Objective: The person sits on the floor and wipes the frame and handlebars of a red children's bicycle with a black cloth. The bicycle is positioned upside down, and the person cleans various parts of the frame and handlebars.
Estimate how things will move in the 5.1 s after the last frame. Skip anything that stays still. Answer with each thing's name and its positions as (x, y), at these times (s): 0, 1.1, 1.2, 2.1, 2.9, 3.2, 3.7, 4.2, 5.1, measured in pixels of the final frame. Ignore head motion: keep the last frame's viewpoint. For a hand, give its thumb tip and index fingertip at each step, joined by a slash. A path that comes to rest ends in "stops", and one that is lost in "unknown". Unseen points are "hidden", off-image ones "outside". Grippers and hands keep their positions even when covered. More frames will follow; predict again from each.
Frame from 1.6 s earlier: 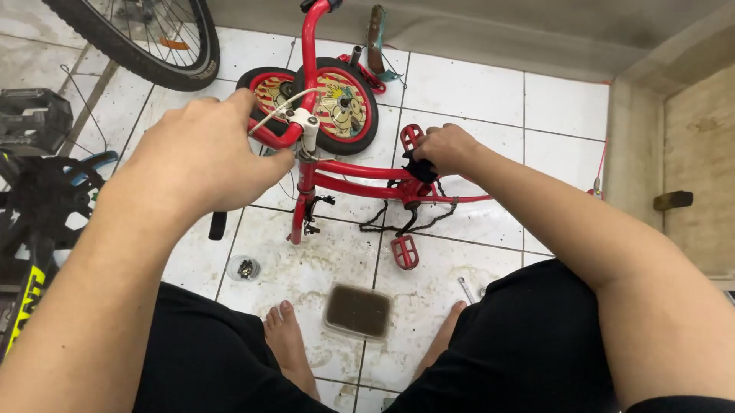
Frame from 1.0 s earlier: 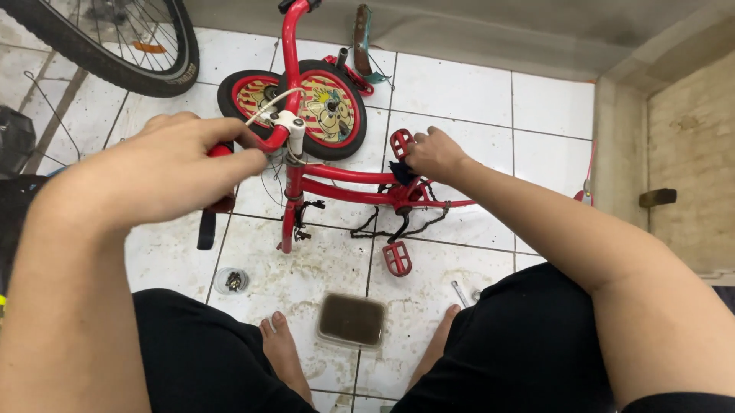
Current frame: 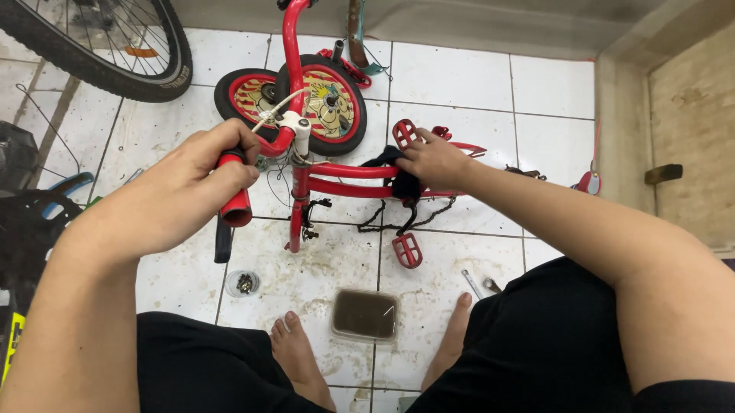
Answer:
red children's bicycle frame: (338, 170) (335, 158) (332, 154) (308, 176) (300, 203) (316, 199) (314, 195) (309, 187) (293, 189)
black cloth: (401, 176) (387, 185) (375, 180) (369, 185) (345, 180) (369, 173) (374, 173) (366, 173) (330, 175)
left hand: (249, 169)/(260, 175) (276, 180)/(295, 173) (272, 179)/(286, 172) (311, 195)/(291, 187) (265, 203)/(262, 215) (244, 189)/(247, 202) (250, 173)/(245, 193) (236, 163)/(236, 178) (246, 163)/(226, 180)
right hand: (420, 173)/(398, 162) (395, 181)/(385, 172) (384, 176)/(370, 160) (376, 175)/(372, 167) (348, 192)/(342, 150) (386, 187)/(375, 163) (394, 189)/(379, 162) (391, 188)/(373, 160) (324, 192)/(332, 155)

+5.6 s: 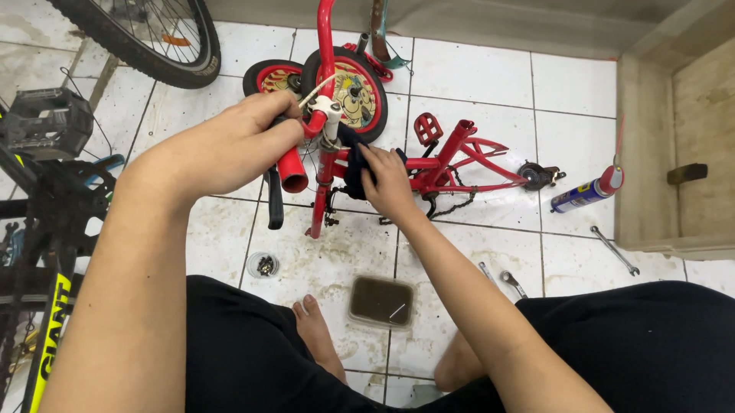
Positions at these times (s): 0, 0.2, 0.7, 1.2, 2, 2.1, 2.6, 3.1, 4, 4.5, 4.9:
red children's bicycle frame: (341, 158) (354, 158) (349, 157) (348, 159) (366, 160) (367, 161) (369, 157) (368, 155) (353, 156) (347, 154) (357, 154)
black cloth: (355, 168) (394, 172) (373, 175) (368, 174) (419, 170) (406, 160) (359, 195) (346, 195) (327, 181) (322, 208) (331, 202)
left hand: (296, 127)/(292, 145) (290, 134)/(277, 149) (292, 131)/(280, 148) (294, 131)/(285, 149) (299, 126)/(293, 146) (300, 126)/(293, 144) (301, 131)/(290, 148) (297, 133)/(287, 151) (300, 129)/(273, 142) stops
right hand: (365, 170)/(359, 145) (402, 168)/(403, 151) (380, 171)/(385, 146) (361, 181)/(362, 150) (422, 181)/(418, 163) (401, 178)/(395, 165) (368, 193)/(364, 178) (354, 195)/(346, 185) (321, 189)/(317, 182) (320, 184)/(318, 175) (340, 192)/(337, 184)

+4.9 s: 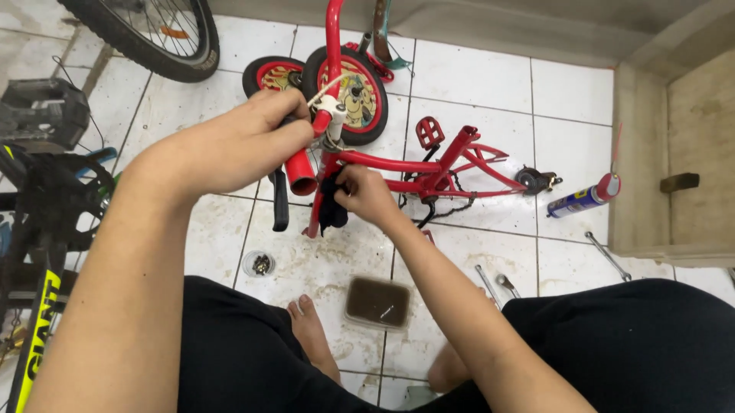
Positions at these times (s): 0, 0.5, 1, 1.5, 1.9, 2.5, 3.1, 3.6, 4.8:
red children's bicycle frame: (365, 159) (356, 161) (363, 159) (375, 164) (370, 168) (371, 168) (345, 163) (339, 159) (347, 156)
black cloth: (331, 204) (364, 175) (366, 178) (386, 173) (408, 178) (400, 171) (369, 166) (331, 220) hidden
left hand: (309, 129)/(285, 146) (303, 132)/(286, 148) (305, 128)/(292, 147) (307, 130)/(294, 148) (329, 136)/(296, 148) (308, 143)/(301, 145) (309, 141)/(291, 142) (308, 149)/(286, 145) (318, 132)/(292, 137)
right hand: (340, 194)/(337, 185) (373, 164)/(369, 149) (373, 178)/(363, 151) (389, 178)/(379, 161) (418, 177)/(412, 160) (390, 180)/(380, 164) (375, 167)/(380, 151) (316, 203)/(327, 180) (305, 244)/(307, 241)

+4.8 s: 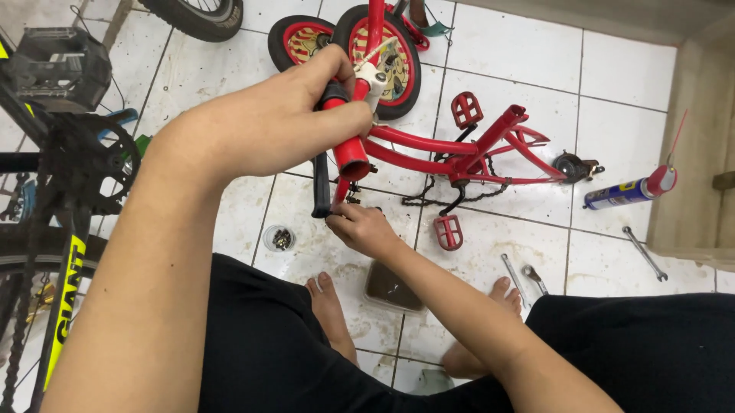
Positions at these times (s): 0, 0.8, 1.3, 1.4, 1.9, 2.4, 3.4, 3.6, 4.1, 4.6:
red children's bicycle frame: (400, 138) (423, 139) (435, 139) (436, 141) (437, 146) (443, 151) (451, 136) (454, 134) stops
black cloth: hidden (425, 182) (415, 183) (435, 182) (437, 194) (495, 105) (488, 121) (511, 117) (516, 124) (519, 153)
left hand: (370, 108)/(337, 112) (356, 113)/(352, 107) (360, 111)/(351, 111) (359, 112)/(353, 112) (362, 113)/(353, 118) (379, 111)/(361, 122) (349, 131)/(360, 120) (349, 134)/(357, 120) (343, 137)/(351, 118) (351, 130)/(349, 123)
right hand: (329, 222)/(331, 220) (431, 179)/(433, 164) (420, 175)/(421, 160) (444, 182)/(446, 163) (449, 188)/(446, 172) (517, 93)/(502, 71) (491, 112)/(505, 113) (512, 80)/(524, 95) (501, 141)/(504, 107) (489, 110)/(503, 119)

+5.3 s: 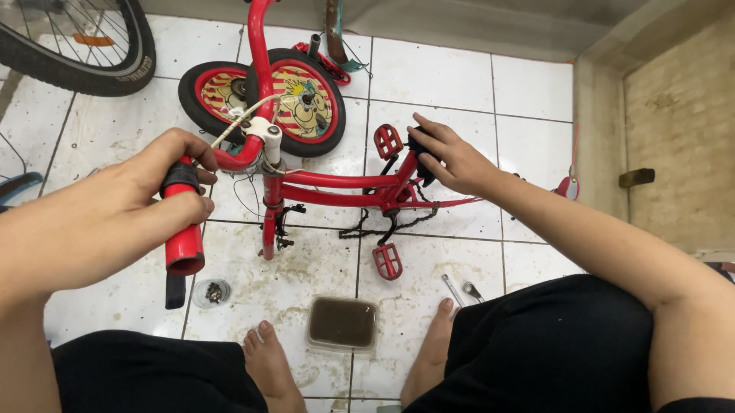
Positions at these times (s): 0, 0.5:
black cloth: (421, 157) (432, 173)
right hand: (424, 156)/(409, 130) (399, 135)/(424, 144)

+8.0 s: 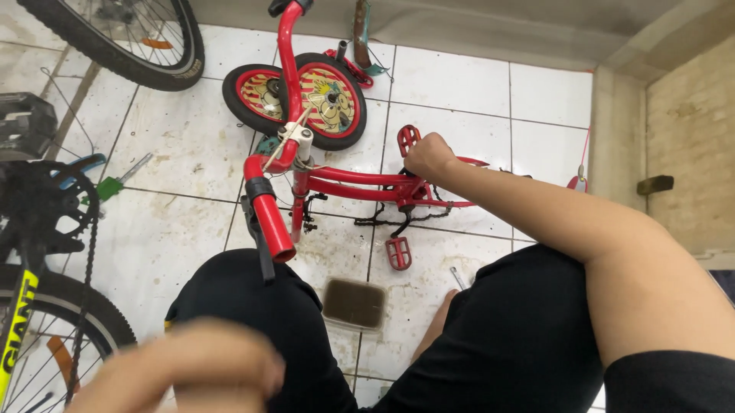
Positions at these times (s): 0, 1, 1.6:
black cloth: (409, 173) (427, 144) (413, 171)
left hand: (286, 371)/(261, 360) (301, 189)/(250, 170) (302, 188)/(267, 153)
right hand: (433, 165)/(430, 168) (411, 157)/(432, 161) (427, 168)/(409, 158)

